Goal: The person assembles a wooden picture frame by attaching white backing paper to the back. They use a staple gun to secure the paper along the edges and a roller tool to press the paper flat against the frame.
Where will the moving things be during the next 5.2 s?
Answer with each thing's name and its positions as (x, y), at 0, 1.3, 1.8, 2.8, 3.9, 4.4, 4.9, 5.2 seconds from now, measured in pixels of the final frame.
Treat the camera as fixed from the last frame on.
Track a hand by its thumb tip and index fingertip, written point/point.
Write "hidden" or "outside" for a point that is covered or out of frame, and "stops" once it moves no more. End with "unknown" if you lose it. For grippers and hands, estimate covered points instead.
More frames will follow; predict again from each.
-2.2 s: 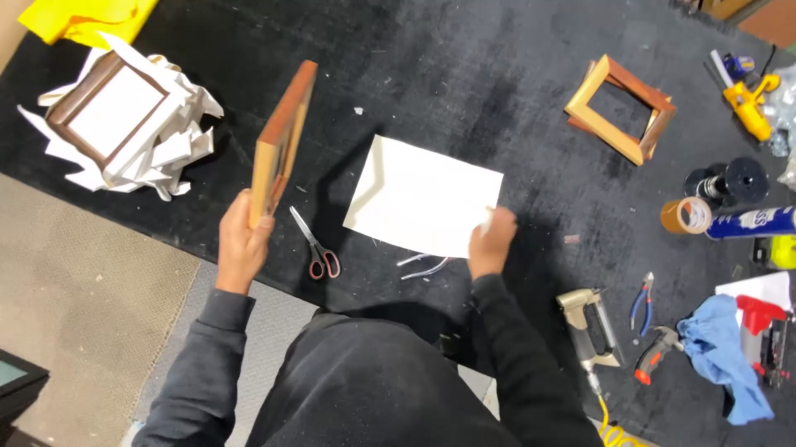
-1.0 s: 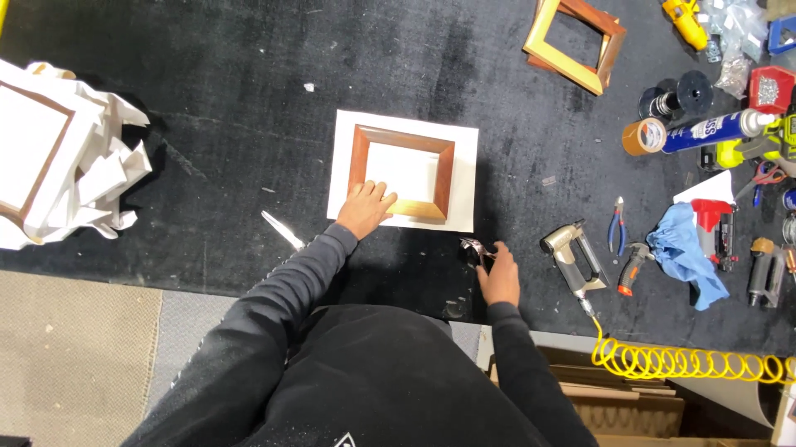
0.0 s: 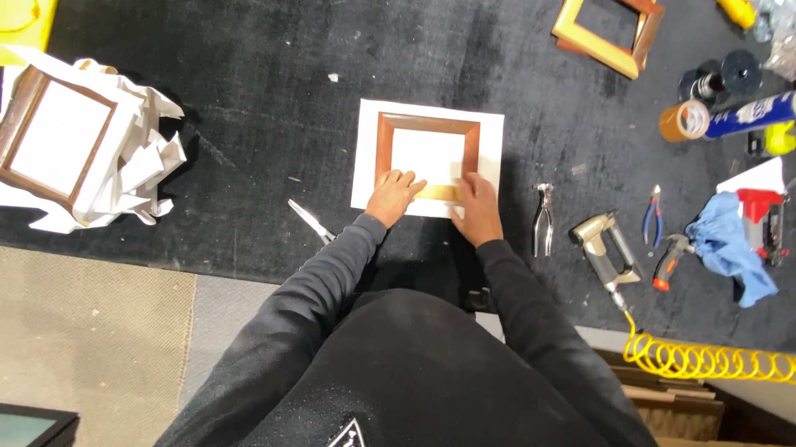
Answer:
wooden picture frame: (427, 158) (435, 194) stops
white backing sheet: (427, 158) (436, 192) stops
pneumatic staple gun: (606, 250) (606, 250) (606, 250) (606, 247) (493, 270) (492, 263) stops
left hand: (411, 199)/(426, 183) (422, 232)/(427, 223) (422, 233)/(428, 228) (431, 230)/(426, 227) (428, 231)/(434, 227) stops
right hand: (453, 207)/(458, 180) (452, 234)/(453, 235) (448, 238)/(449, 226) (595, 280)/(620, 256) (495, 296)/(492, 289) (493, 288)/(491, 281) stops

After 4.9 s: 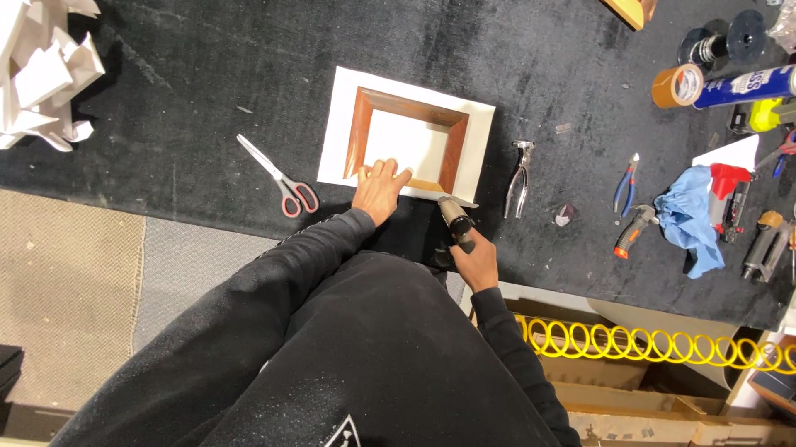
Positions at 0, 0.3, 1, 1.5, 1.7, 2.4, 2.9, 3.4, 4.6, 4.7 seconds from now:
wooden picture frame: (405, 142) (406, 142) (406, 144) (408, 141) (408, 141) (410, 142) (407, 141) (409, 140) (405, 164) (404, 164)
white backing sheet: (407, 138) (404, 139) (406, 139) (408, 137) (407, 137) (410, 138) (408, 137) (409, 136) (406, 160) (406, 160)
pneumatic staple gun: (456, 222) (455, 220) (422, 214) (423, 212) (423, 212) (377, 203) (377, 205) (514, 245) (570, 239) (570, 239)
left hand: (399, 183)/(408, 179) (398, 184)/(406, 180) (396, 182)/(405, 179) (394, 183)/(401, 182) (365, 179)/(367, 168) (360, 168)/(366, 167) (356, 167)/(366, 167) (360, 139)/(365, 127) (395, 133)/(395, 117) (396, 133)/(402, 111)
right hand: (456, 249)/(455, 243) (456, 249)/(455, 243) (427, 241)/(427, 233) (430, 240)/(428, 233) (429, 241)/(428, 233) (388, 229)/(387, 216) (386, 230)/(385, 216) (509, 262)/(521, 239) (428, 119)/(430, 104) (427, 119)/(432, 114)

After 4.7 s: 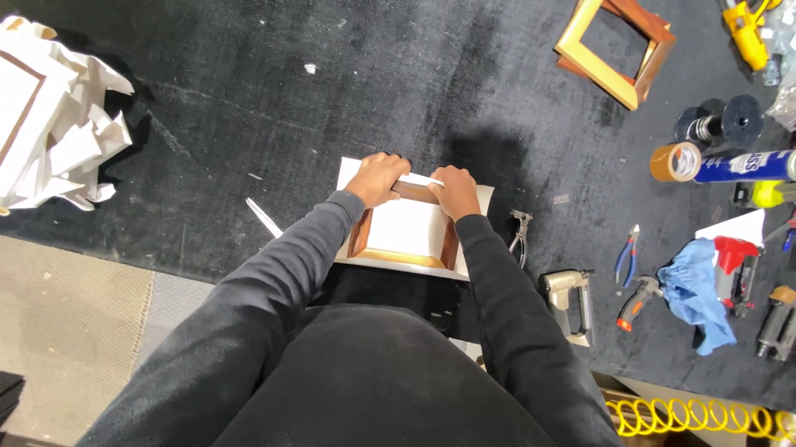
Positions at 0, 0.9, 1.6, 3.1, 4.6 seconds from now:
wooden picture frame: (404, 226) (406, 280) (413, 275) (419, 253) (419, 253)
white backing sheet: (405, 222) (411, 274) (418, 271) (426, 242) (426, 244)
metal canvas pliers: (519, 237) (519, 237) (519, 237) (519, 237) (441, 328)
left hand: (397, 197)/(404, 177) (409, 261)/(405, 259) (408, 253)/(419, 259) (418, 234)/(418, 263) (419, 234)/(413, 249)
right hand: (428, 184)/(433, 180) (441, 255)/(440, 254) (457, 260)/(447, 260) (572, 270)/(561, 260) (428, 350)/(421, 345)

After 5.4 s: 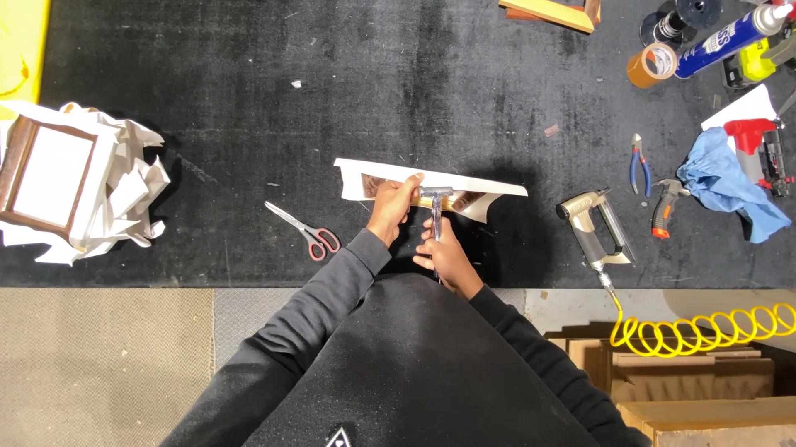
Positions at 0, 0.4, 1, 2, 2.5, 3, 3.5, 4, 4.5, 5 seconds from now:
wooden picture frame: (423, 195) (423, 197) (421, 194) (422, 188) (442, 177) (447, 175) (442, 175) (438, 178) (440, 177) (444, 168)
white backing sheet: (429, 181) (429, 182) (427, 180) (430, 177) (448, 166) (451, 163) (449, 164) (445, 167) (444, 166) (450, 156)
metal canvas pliers: (437, 220) (435, 218) (432, 214) (432, 220) (456, 205) (460, 203) (441, 200) (437, 205) (437, 204) (440, 196)
left hand: (420, 177)/(416, 197) (421, 178)/(417, 198) (418, 176)/(416, 195) (426, 256)/(426, 251) (449, 245)/(450, 239) (470, 241)/(467, 221) (454, 231)/(449, 229) (443, 232)/(442, 230) (439, 230)/(440, 231) (439, 223)/(440, 224)
right hand: (420, 247)/(426, 226) (416, 238)/(422, 224) (418, 222)/(425, 228) (472, 178)/(463, 210) (490, 170)/(479, 194) (486, 166)/(481, 187) (483, 167)/(478, 187) (484, 170)/(477, 188) (486, 167)/(478, 187) (474, 175)/(497, 199)

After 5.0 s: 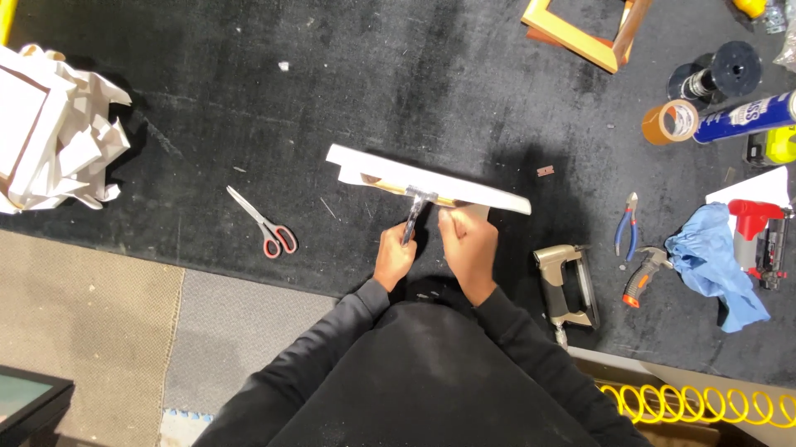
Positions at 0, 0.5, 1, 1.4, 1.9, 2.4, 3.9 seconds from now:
pneumatic staple gun: (566, 288) (566, 288) (566, 288) (566, 288) (566, 288) (588, 267) (448, 194)
right hand: (443, 212)/(460, 244) (450, 168)/(447, 144) (449, 169)/(446, 145) (450, 176)/(445, 152) (530, 288)/(523, 292) (569, 251)/(588, 261) (424, 232)/(425, 211)

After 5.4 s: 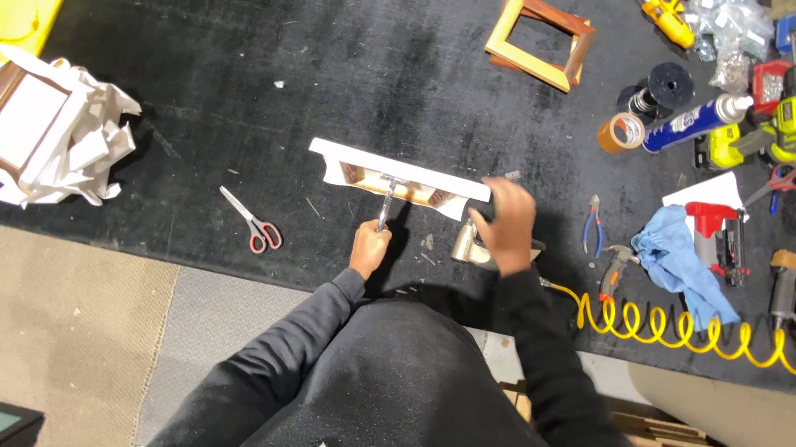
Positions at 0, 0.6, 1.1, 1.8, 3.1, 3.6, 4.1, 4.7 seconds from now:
wooden picture frame: (396, 185) (398, 185) (402, 183) (402, 183) (404, 181) (404, 178) stops
metal canvas pliers: (386, 206) (422, 218) (429, 219) (422, 226) (425, 218) stops
left hand: (385, 233)/(387, 236) (421, 257)/(423, 246) (426, 248)/(426, 246) (423, 257)/(428, 247) (421, 246)/(423, 245) (428, 246)/(428, 244) (427, 238)/(429, 238) (418, 243)/(420, 242)
right hand: (469, 209)/(483, 180) (467, 191)/(457, 175) (468, 184)/(459, 169) (464, 182)/(457, 170) stops

